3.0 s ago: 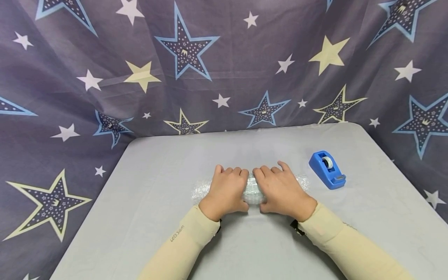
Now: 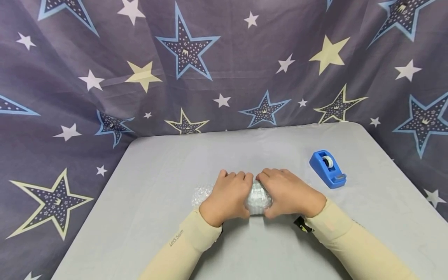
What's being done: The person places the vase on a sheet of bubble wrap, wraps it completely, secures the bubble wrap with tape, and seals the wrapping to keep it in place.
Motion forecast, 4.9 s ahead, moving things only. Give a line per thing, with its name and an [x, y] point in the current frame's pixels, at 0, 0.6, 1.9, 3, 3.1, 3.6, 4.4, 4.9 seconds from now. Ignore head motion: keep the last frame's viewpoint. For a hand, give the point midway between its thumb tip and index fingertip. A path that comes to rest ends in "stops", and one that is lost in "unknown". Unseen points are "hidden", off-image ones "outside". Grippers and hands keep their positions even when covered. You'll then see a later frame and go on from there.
left hand: [241, 197] [241, 195] [241, 194] [242, 198] [242, 197] [243, 194] [241, 190] [242, 187]
right hand: [256, 196] [256, 194] [252, 191] [255, 195] [254, 194] [254, 192] [255, 186] [254, 182]

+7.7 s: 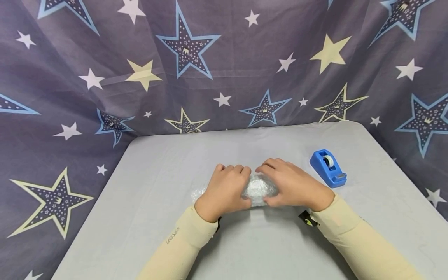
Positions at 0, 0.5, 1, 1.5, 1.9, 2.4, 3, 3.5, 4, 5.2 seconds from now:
bubble-wrapped vase: [253, 190] [254, 187] [254, 185] [254, 183] [253, 182] [254, 179] stops
left hand: [240, 188] [239, 185] [239, 182] [236, 183] [236, 181] [239, 177] [242, 179] stops
right hand: [255, 185] [256, 182] [256, 178] [256, 174] [256, 172] [256, 169] [256, 168] [266, 169] [315, 162] [330, 170]

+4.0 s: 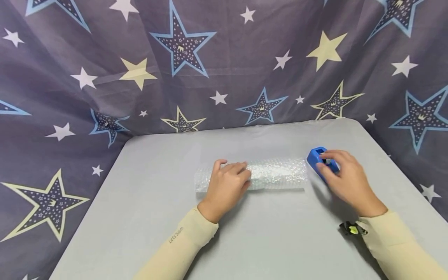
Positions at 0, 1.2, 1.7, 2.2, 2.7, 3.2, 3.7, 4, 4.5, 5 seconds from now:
right hand: [312, 160] [327, 167] stops

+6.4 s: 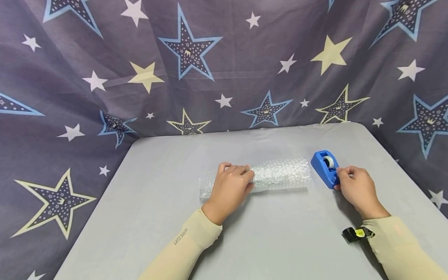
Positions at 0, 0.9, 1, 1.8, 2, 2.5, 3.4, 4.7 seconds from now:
piece of clear tape: hidden hidden hidden [340, 176] [339, 177] [337, 176] [325, 170] [260, 180]
right hand: [331, 171] [331, 173] [331, 173] [329, 181] [329, 182] [332, 183] [317, 173] [253, 181]

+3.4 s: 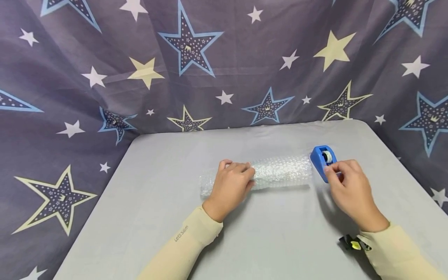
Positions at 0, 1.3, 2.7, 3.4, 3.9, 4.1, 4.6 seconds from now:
piece of clear tape: [327, 168] [261, 177] [263, 177] [263, 182] stops
right hand: [319, 171] [254, 178] [260, 184] [262, 190] [265, 195] stops

